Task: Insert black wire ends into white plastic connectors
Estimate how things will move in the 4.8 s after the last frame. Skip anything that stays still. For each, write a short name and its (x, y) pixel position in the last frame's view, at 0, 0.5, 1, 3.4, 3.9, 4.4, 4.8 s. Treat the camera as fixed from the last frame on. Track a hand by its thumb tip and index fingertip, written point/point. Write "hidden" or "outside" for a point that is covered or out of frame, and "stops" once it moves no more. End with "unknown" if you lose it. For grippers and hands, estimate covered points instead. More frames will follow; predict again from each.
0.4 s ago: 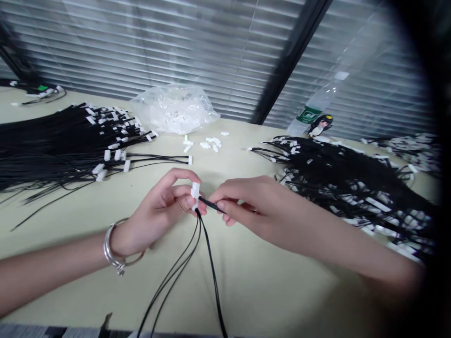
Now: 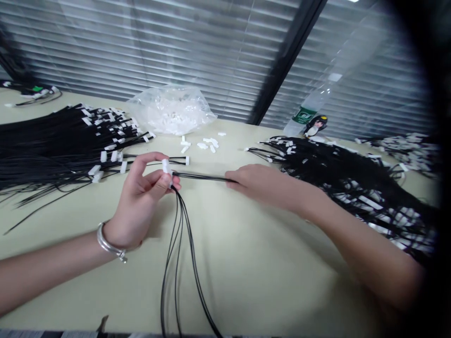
black wire harness with white plug: (178, 194) (179, 194) (184, 195) (196, 200) (197, 200) (194, 215) (194, 221)
small white plastic connector: (166, 166) (167, 167) (173, 169) (184, 183) (186, 182) (193, 194) (191, 198)
left hand: (173, 177)/(168, 161) (173, 175)/(167, 162) (178, 179)/(175, 165) (185, 189)/(187, 177) (187, 191)/(189, 177) (194, 202)/(196, 189) (189, 211)/(194, 192)
right hand: (233, 183)/(235, 188) (274, 145)/(266, 140) unknown

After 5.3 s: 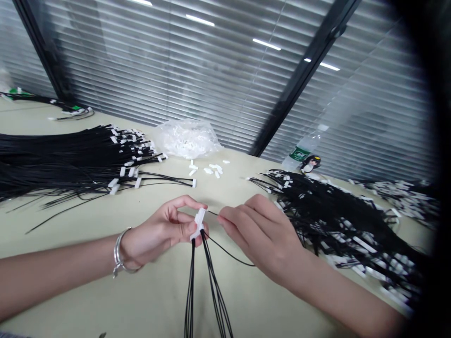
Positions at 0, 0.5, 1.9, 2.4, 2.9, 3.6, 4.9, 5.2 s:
black wire harness with white plug: (204, 237) (206, 238) (207, 232) (204, 221) (199, 215) (205, 219) (206, 216) (209, 217)
small white plastic connector: (200, 216) (202, 218) (204, 214) (201, 205) (193, 198) (198, 203) stops
left hand: (197, 225)/(203, 210) (202, 228)/(206, 216) (203, 223)/(208, 210) (201, 215)/(203, 202) (194, 208)/(195, 193) (199, 213)/(200, 199) (197, 209)/(201, 193) (198, 210)/(202, 195)
right hand: (226, 222)/(225, 221) (226, 222)/(230, 232) unknown

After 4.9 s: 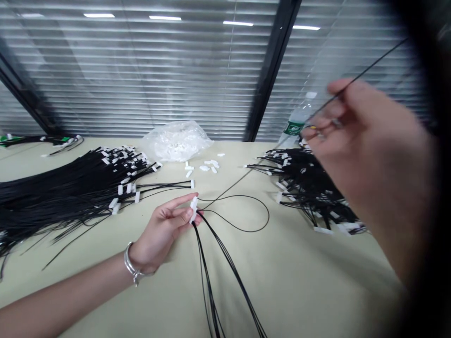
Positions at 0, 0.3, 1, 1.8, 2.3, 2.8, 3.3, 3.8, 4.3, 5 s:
left hand: (195, 211)/(198, 194) (196, 212)/(199, 196) (197, 214)/(200, 199) (197, 215)/(200, 201) (200, 218)/(204, 203) (190, 208)/(190, 190) (193, 211)/(193, 193) (190, 206)/(188, 191) (193, 210)/(193, 193) (194, 213)/(196, 196)
right hand: (350, 96)/(321, 87) (322, 134)/(297, 135) (225, 206)/(225, 211) (222, 206)/(223, 210) (221, 210)/(222, 213) (215, 231)/(216, 237) (219, 227)/(224, 235) (277, 152)/(249, 144) unknown

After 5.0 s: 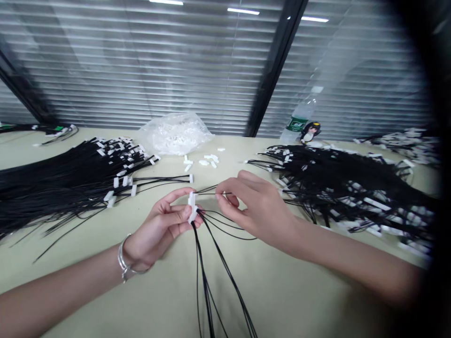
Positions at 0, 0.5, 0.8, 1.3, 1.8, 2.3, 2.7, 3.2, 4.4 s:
small white plastic connector: (192, 199) (195, 202) (199, 206) (190, 194) (191, 195) (190, 195) (189, 196) (190, 196) (191, 200)
left hand: (192, 208)/(195, 190) (196, 211)/(201, 195) (199, 215)/(207, 199) (190, 204)/(191, 186) (191, 204)/(192, 186) (192, 204)/(192, 187) (191, 205)/(193, 187) (192, 206)/(193, 188) (192, 208)/(194, 192)
right hand: (222, 197)/(221, 199) (220, 206)/(221, 207) (219, 209)/(220, 214) (213, 228)/(221, 230) (225, 210)/(225, 215) (217, 222)/(213, 225) (215, 221)/(216, 226) (220, 211)/(221, 217) (216, 207)/(208, 212)

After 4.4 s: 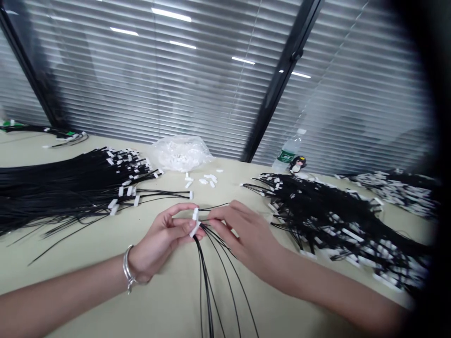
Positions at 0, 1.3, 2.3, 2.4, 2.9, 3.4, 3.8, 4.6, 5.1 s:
small white plastic connector: (195, 214) (199, 219) (201, 220) stops
left hand: (196, 221)/(198, 207) (199, 228)/(201, 217) (199, 228)/(207, 214) (200, 229)/(207, 214) (200, 227)/(208, 219) (201, 229)/(208, 218) (200, 231)/(208, 215) (201, 232)/(206, 219) (201, 231)/(206, 219)
right hand: (219, 222)/(211, 225) (219, 225)/(220, 229) (219, 226)/(221, 230) (220, 225)/(221, 230) (224, 227)/(222, 229) (220, 222)/(224, 228) (222, 236)/(216, 238) (220, 232)/(216, 236) (217, 229)/(217, 235)

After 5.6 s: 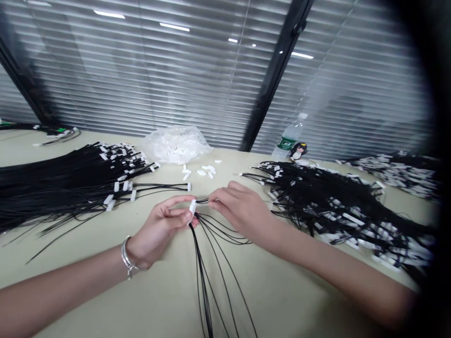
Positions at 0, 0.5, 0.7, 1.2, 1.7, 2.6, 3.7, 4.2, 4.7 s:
left hand: (193, 214)/(196, 199) (190, 212)/(192, 194) (189, 213)/(191, 194) (191, 213)/(193, 195) (190, 212)/(191, 194) (188, 211)/(188, 194) (189, 211)/(190, 193) (191, 214)/(193, 197) (192, 214)/(194, 197)
right hand: (212, 203)/(214, 204) (231, 260)/(227, 269) (215, 248)/(217, 253) (222, 210)/(225, 222) (254, 186)/(234, 192) (325, 153)/(300, 162) (216, 236)/(212, 229) (358, 130)/(314, 114) unknown

